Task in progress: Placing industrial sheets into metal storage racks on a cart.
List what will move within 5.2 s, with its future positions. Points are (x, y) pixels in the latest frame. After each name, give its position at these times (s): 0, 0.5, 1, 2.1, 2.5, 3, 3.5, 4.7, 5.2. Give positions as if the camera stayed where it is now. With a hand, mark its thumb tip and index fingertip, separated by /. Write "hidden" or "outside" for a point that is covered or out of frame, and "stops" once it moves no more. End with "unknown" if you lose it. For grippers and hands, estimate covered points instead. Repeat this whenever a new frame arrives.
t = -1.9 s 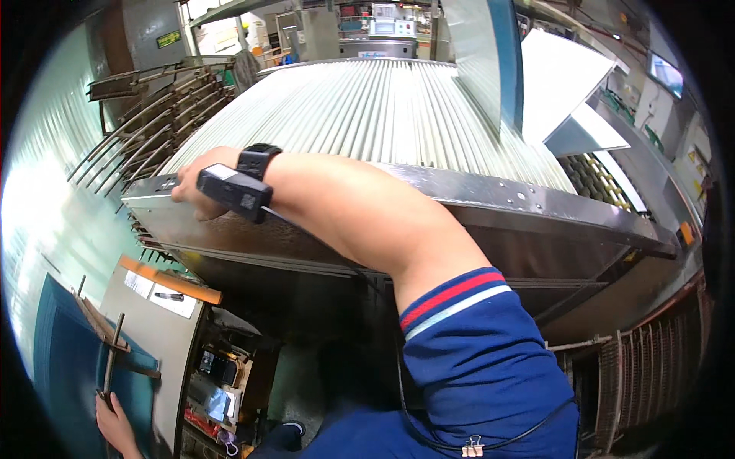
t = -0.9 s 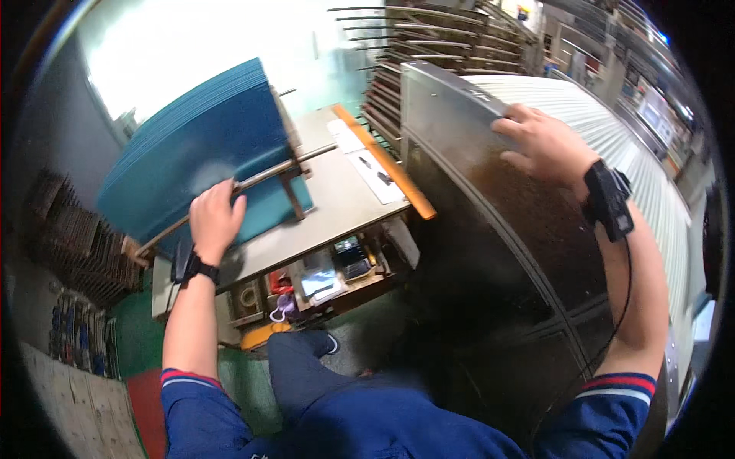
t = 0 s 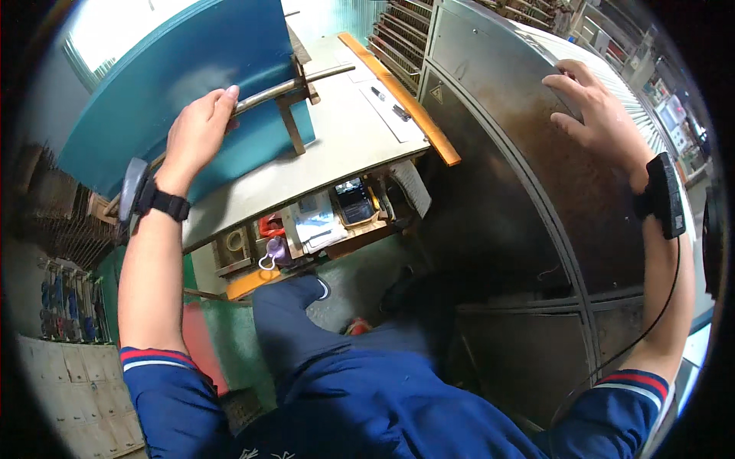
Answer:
left hand: (235, 90)/(228, 112) (237, 108)/(231, 109) (75, 166)/(61, 160) (107, 174)/(101, 178) (114, 187)/(101, 175) (115, 183)/(101, 173) (112, 185)/(99, 173) stops
right hand: (565, 114)/(555, 82) (563, 114)/(555, 82) (565, 116)/(554, 78) (569, 109)/(553, 64) (570, 107)/(554, 61) (563, 83)/(553, 49) (562, 86)/(550, 46) (546, 63)/(542, 48) (540, 66)/(535, 44)

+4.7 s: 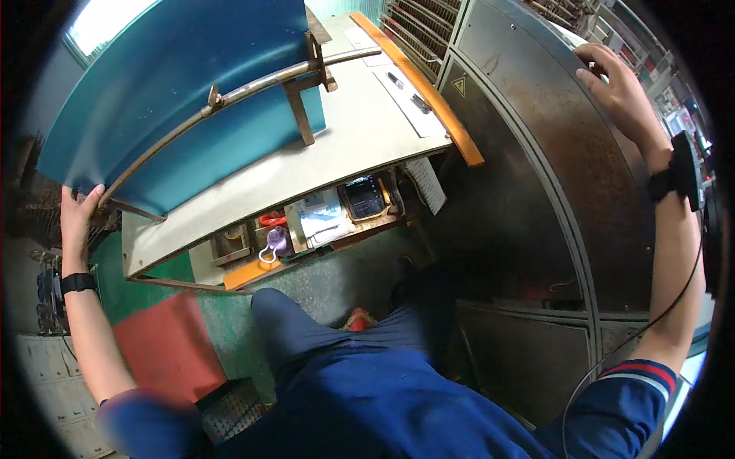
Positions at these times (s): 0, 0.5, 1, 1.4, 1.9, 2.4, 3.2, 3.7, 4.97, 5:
metal rack loaded with blue sheets: (184, 103) (184, 103) (184, 103) (184, 103) (184, 103) (184, 103) (184, 103) (184, 103) (116, 143) (111, 146)
left hand: (95, 185)/(83, 171) (96, 186)/(84, 172) (96, 185)/(84, 171) (97, 185)/(85, 172) (97, 185)/(84, 171) (101, 184)/(87, 170) (112, 202)/(87, 185) (108, 207)/(93, 168) (59, 175)/(62, 177) (58, 176)/(61, 178)
right hand: (585, 73)/(581, 56) (581, 76)/(576, 51) (583, 75)/(576, 49) (584, 77)/(578, 51) (583, 77)/(579, 52) (588, 78)/(585, 56) outside/(347, 4) (383, 10)/(378, 25) (204, 136)/(213, 135) (185, 135)/(194, 138)

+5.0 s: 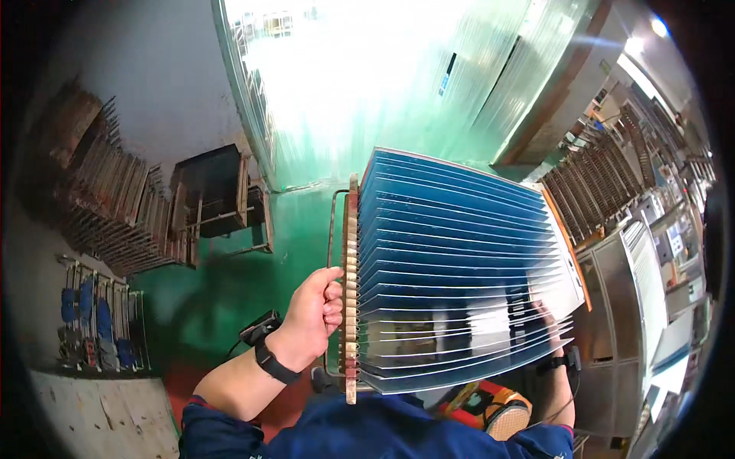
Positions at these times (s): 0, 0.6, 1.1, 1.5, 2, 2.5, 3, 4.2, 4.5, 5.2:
metal rack loaded with blue sheets: (451, 273) (442, 239) (418, 169) (370, 118) (368, 91) (359, 68) (348, 46) (251, 35) (229, 38) (206, 46)
left hand: (341, 272)/(345, 276) (333, 174)/(339, 184) (332, 104)/(332, 112) (300, 79)/(305, 86) (305, 71)/(307, 76) (311, 51)/(309, 56) (312, 33)/(308, 38) (223, 37)/(220, 42) (204, 43)/(205, 46) (183, 48)/(185, 49)
right hand: (544, 308)/(538, 306) (537, 285)/(520, 285) (517, 199)/(502, 199) (449, 126)/(440, 130) (429, 85)/(419, 91) (411, 57)/(403, 63) (400, 31)/(394, 37) (271, 17)/(268, 23) (247, 21)/(246, 25) (224, 31)/(223, 33)

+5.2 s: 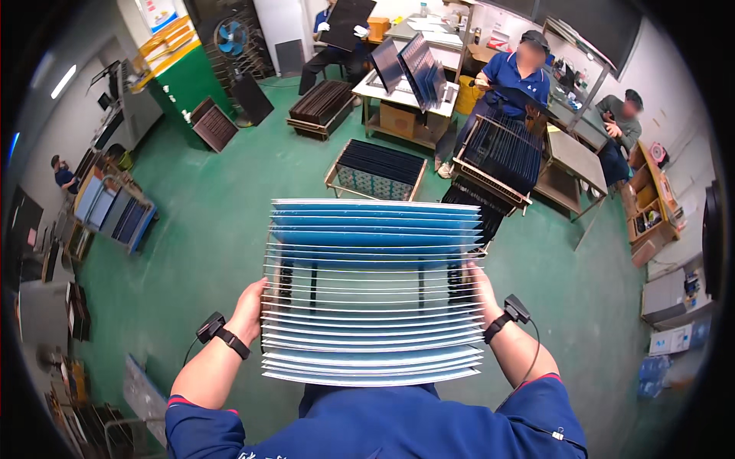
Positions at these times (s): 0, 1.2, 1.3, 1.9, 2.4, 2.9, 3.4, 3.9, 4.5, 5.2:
metal rack loaded with blue sheets: (373, 293) (340, 253) (340, 253) (340, 253) (340, 253) hidden hidden hidden hidden hidden
left hand: (266, 279)/(276, 284) (272, 226)/(267, 235) (263, 250)/(254, 256) (303, 270)/(314, 266) (433, 303)/(440, 287) (563, 392)/(568, 389) (591, 415)/(592, 410) unknown
right hand: (472, 262)/(462, 272) (399, 257)/(395, 267) (396, 272)/(399, 283) (461, 390)/(472, 395) outside outside outside outside unknown

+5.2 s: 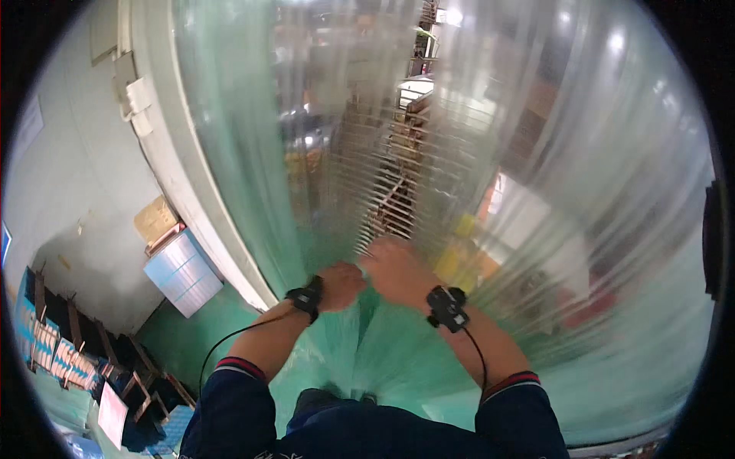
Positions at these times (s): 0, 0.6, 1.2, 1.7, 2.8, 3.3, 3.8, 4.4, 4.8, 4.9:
clear plastic strip curtain: (425, 195) (145, 191) hidden hidden hidden hidden hidden hidden hidden hidden
left hand: (352, 289)/(362, 280) (252, 197)/(249, 190) (250, 256)/(246, 256) (244, 187)/(243, 192) (167, 188)/(165, 194) (158, 210)/(159, 217) (121, 170)/(121, 173) (108, 180)/(108, 184) (105, 194)/(105, 198) (101, 190)/(102, 194)
right hand: (380, 272)/(374, 264) (552, 315)/(552, 319) (472, 243)/(471, 249) (370, 191)/(371, 197) (215, 159)/(216, 161) (156, 146)/(155, 147) (162, 148)/(161, 149) (145, 143)/(147, 144) (144, 152)/(148, 152) (142, 151)/(146, 152)

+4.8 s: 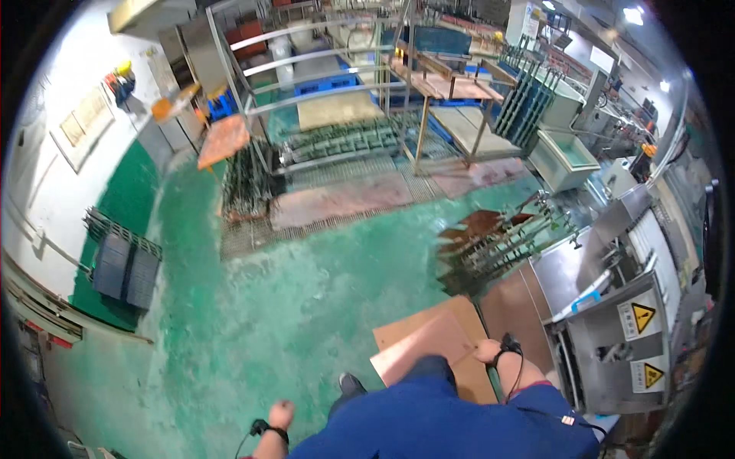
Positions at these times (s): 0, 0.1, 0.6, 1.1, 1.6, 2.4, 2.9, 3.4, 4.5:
empty rusty metal rack: (459, 75) (459, 75) (459, 75) (459, 75) (459, 75) (435, 99) (333, 144) (227, 211) (142, 393)
left hand: (299, 410)/(295, 407) (283, 389)/(282, 387) (273, 375)/(269, 375) (307, 235)/(304, 236) (283, 224)/(278, 228) (341, 203)/(334, 210) (367, 339)/(368, 348) (301, 371)/(305, 379) outside
right hand: (471, 357)/(476, 352) (469, 354)/(473, 354) (444, 237)/(449, 230) (423, 146)/(427, 148) (480, 106)/(489, 108) (458, 83)/(461, 91) (343, 103)/(342, 107) (220, 170)/(221, 171) (129, 369)/(131, 366)

